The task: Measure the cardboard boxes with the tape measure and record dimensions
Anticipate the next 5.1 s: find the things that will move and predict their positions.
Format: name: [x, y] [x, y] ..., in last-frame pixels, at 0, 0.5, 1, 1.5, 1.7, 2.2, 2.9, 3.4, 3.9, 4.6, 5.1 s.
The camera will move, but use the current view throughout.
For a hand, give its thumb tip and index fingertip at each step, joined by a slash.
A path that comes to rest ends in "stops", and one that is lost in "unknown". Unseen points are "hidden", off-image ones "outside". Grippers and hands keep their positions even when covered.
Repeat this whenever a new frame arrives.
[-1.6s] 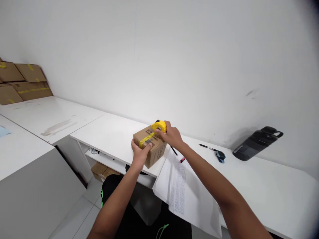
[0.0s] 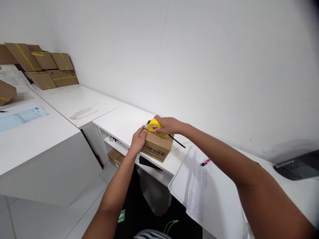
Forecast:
small cardboard box with yellow tape: [157, 143] [157, 139] [156, 139] [156, 139] [156, 139] [156, 139] [155, 137] [155, 137] [155, 137] [159, 124] [159, 122]
yellow tape measure: [155, 125] [189, 138] [189, 137] [187, 137] [187, 137] [186, 138] [183, 140] [180, 143] [179, 144] [239, 164] [272, 189]
left hand: [145, 130]/[146, 125] [146, 129]/[146, 124] [147, 129]/[146, 124] [147, 129]/[146, 124] [146, 129]/[145, 124] [146, 129]/[145, 124] [145, 129]/[143, 123] [146, 129]/[144, 124] [146, 128]/[144, 123] [153, 117]/[148, 112] [203, 171]/[197, 155]
right hand: [154, 131]/[155, 124] [189, 143]/[188, 137] [188, 144]/[187, 136] [185, 143]/[185, 136] [186, 143]/[185, 136] [184, 145]/[185, 136] [177, 143]/[182, 137] [174, 147]/[178, 143] [173, 148]/[177, 146] [232, 163]/[237, 162] [274, 186]/[277, 187]

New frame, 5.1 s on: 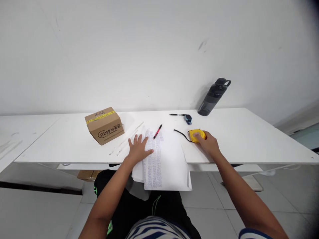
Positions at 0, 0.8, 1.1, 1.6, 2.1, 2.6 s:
yellow tape measure: [196, 135] [189, 130] stops
red pen: [158, 131] [154, 125] [173, 136] stops
left hand: [155, 150]/[148, 138] [145, 146]/[143, 139] stops
right hand: [196, 133]/[199, 132] [162, 126]/[160, 126] [163, 131]/[163, 135] [160, 134]/[162, 140] stops

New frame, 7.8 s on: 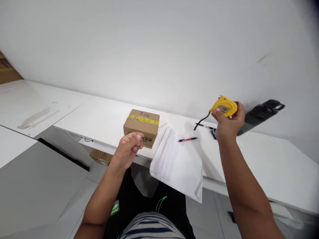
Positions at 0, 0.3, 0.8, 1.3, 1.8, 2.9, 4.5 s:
small cardboard box with yellow tape: [142, 127] [142, 127] [142, 127] [142, 127] [139, 133] [144, 128] [134, 136]
yellow tape measure: [224, 107] [185, 106] [143, 113] [134, 114] [133, 113] [168, 121] [125, 118]
left hand: [142, 135]/[143, 137] [144, 139]/[150, 139] [136, 141]/[137, 147] [123, 116]/[126, 115] [135, 125]/[130, 114] [134, 123]/[130, 115] [131, 124]/[125, 116]
right hand: [216, 109]/[233, 100] [180, 111]/[192, 97] [141, 115]/[146, 99] [133, 119]/[132, 106] [131, 118]/[129, 107] [166, 125]/[163, 115] [124, 121]/[119, 111]

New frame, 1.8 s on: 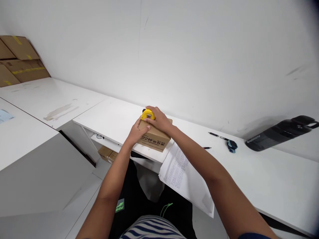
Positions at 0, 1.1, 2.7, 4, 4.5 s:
small cardboard box with yellow tape: [155, 135] [158, 130] [150, 136] stops
yellow tape measure: [148, 115] [183, 126] [141, 119] [142, 118] [171, 112]
left hand: [149, 126]/[144, 116] [148, 124]/[144, 116] [146, 125]/[140, 117] [145, 125]/[139, 119] [135, 135]/[129, 124]
right hand: [146, 119]/[145, 108] [181, 129]/[178, 119] [139, 121]/[136, 112] [143, 121]/[142, 110] [169, 112]/[171, 105]

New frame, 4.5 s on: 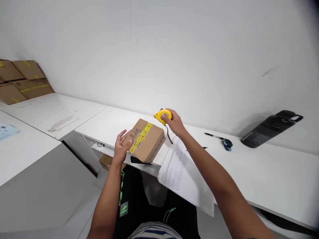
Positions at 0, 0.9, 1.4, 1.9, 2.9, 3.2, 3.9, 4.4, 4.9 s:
small cardboard box with yellow tape: [146, 141] [148, 145] [149, 142] [150, 140] [150, 131] stops
yellow tape measure: [163, 116] [138, 122] [163, 133] [174, 136] [200, 151] [187, 160] stops
left hand: [132, 140]/[126, 130] [137, 130]/[138, 125] [137, 130]/[140, 127] [136, 129]/[139, 126] [157, 142]/[146, 131] [194, 159]/[194, 154] [191, 162]/[191, 157] stops
right hand: [161, 116]/[163, 110] [139, 125]/[136, 116] [161, 136]/[159, 126] [172, 140]/[169, 129] [206, 150]/[200, 147] [201, 161]/[193, 151] [200, 141]/[194, 148] [197, 144]/[201, 152] [198, 144]/[200, 152]

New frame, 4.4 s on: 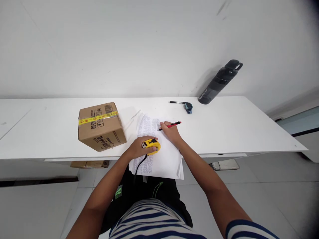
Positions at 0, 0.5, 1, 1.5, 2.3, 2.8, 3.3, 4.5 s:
small cardboard box with yellow tape: [101, 126] [101, 126] [101, 126] [101, 126] [101, 126] [101, 126] [107, 140] [92, 138]
yellow tape measure: [152, 146] [152, 145] [152, 145] [151, 145] [145, 149] [67, 116] [72, 127] [97, 109]
red pen: [170, 125] [172, 126] [174, 126] [175, 126] [141, 168] stops
left hand: [157, 149]/[158, 140] [157, 148]/[158, 140] [157, 148]/[158, 140] [158, 148]/[158, 140] [153, 157]/[153, 138] [81, 138]/[61, 133] [85, 138]/[72, 130] [83, 150]/[54, 151]
right hand: [161, 124]/[165, 131] [161, 124]/[165, 131] [162, 123]/[164, 130] [163, 123]/[165, 130] [159, 127]/[156, 118] [65, 128]/[60, 106] [69, 133]/[64, 117] [88, 117]/[100, 102]

